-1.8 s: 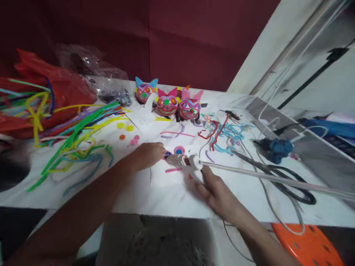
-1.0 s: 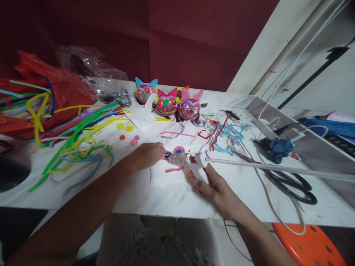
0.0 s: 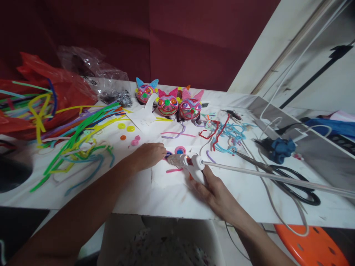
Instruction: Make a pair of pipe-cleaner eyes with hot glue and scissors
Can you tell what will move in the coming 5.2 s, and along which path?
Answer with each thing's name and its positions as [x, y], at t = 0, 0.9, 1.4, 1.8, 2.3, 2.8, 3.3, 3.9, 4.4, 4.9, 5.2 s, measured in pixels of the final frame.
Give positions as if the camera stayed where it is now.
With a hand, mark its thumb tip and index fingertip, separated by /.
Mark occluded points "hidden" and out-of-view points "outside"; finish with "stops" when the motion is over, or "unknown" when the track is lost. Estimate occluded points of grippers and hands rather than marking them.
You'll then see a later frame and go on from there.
white hot glue gun with orange trigger: [189, 164] [190, 164] [190, 164] [192, 164] [206, 162] [223, 152] stops
right hand: [195, 181]/[194, 176] [195, 181]/[193, 173] [195, 181]/[192, 171] [196, 180]/[194, 175] [207, 178]/[217, 181] [223, 163]/[230, 167] [230, 159]/[231, 160] [174, 158]/[167, 156] [172, 157]/[168, 155] stops

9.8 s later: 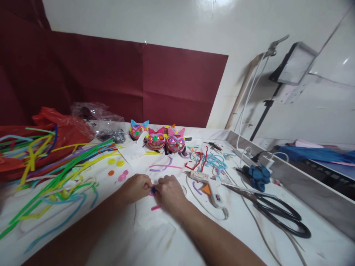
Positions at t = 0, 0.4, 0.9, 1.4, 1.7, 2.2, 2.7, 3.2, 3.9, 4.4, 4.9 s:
left hand: [145, 188]/[148, 193] [145, 188]/[148, 193] [144, 188]/[146, 194] [145, 189]/[144, 194] [145, 188]/[144, 194] [145, 188]/[145, 195] [145, 188]/[144, 193] [145, 188]/[144, 192] [145, 188]/[145, 193] [146, 188]/[149, 194] [149, 184]/[153, 188]
right hand: [155, 192]/[156, 194] [156, 192]/[157, 195] [156, 192]/[157, 195] [156, 192]/[158, 196] [157, 192]/[157, 196] [156, 192]/[157, 196] [156, 192]/[157, 196] [156, 192]/[157, 195] [156, 192]/[157, 196] [161, 191]/[158, 194] [171, 177]/[164, 173]

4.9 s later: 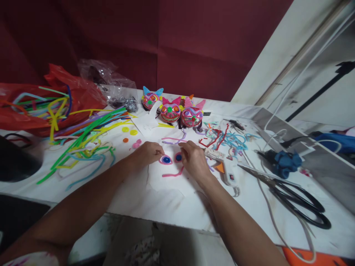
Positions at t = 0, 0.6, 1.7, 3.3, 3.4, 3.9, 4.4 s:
left hand: [160, 154]/[164, 158] [160, 147]/[161, 149] [157, 144]/[160, 145] [116, 106]/[118, 104] [111, 104]/[113, 102] [159, 124]/[162, 125] unknown
right hand: [183, 150]/[176, 145] [204, 142]/[196, 137] [212, 152]/[204, 149] [215, 150]/[209, 147] [216, 150]/[210, 146] [221, 147]/[215, 143] [220, 148]/[214, 144]

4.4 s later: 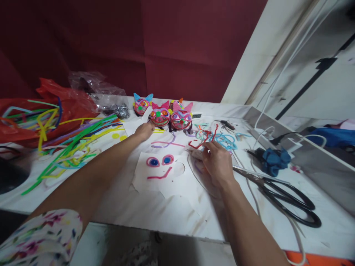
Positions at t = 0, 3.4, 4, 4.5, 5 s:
long bent yellow pipe cleaner: hidden [118, 124] [140, 131] [125, 135] [137, 144]
right hand: [207, 150]/[201, 146] [176, 167]/[167, 163] [126, 140]/[130, 143] [128, 138]/[128, 145] [140, 147]/[139, 149]

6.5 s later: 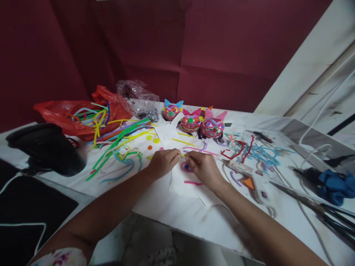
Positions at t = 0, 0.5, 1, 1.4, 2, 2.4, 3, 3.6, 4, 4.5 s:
long bent yellow pipe cleaner: [182, 156] [183, 158] [167, 175] [169, 178] [169, 185] [179, 197] [190, 210] [195, 207] [191, 208] [166, 195]
left hand: [178, 155]/[180, 157] [179, 156]/[181, 159] [177, 157]/[178, 157] [178, 157]/[178, 158] [184, 158]/[179, 157] [184, 164]/[182, 163] [187, 172]/[187, 170] [190, 172]/[191, 174] [191, 172]/[189, 172] [190, 170]/[186, 171]
right hand: [189, 158]/[184, 161] [188, 160]/[188, 162] [181, 159]/[183, 159] [181, 158]/[182, 159] [164, 177]/[169, 172] [176, 176]/[173, 182] [185, 188]/[179, 194] [192, 184]/[186, 189] [188, 185]/[184, 193] [205, 189]/[195, 195]

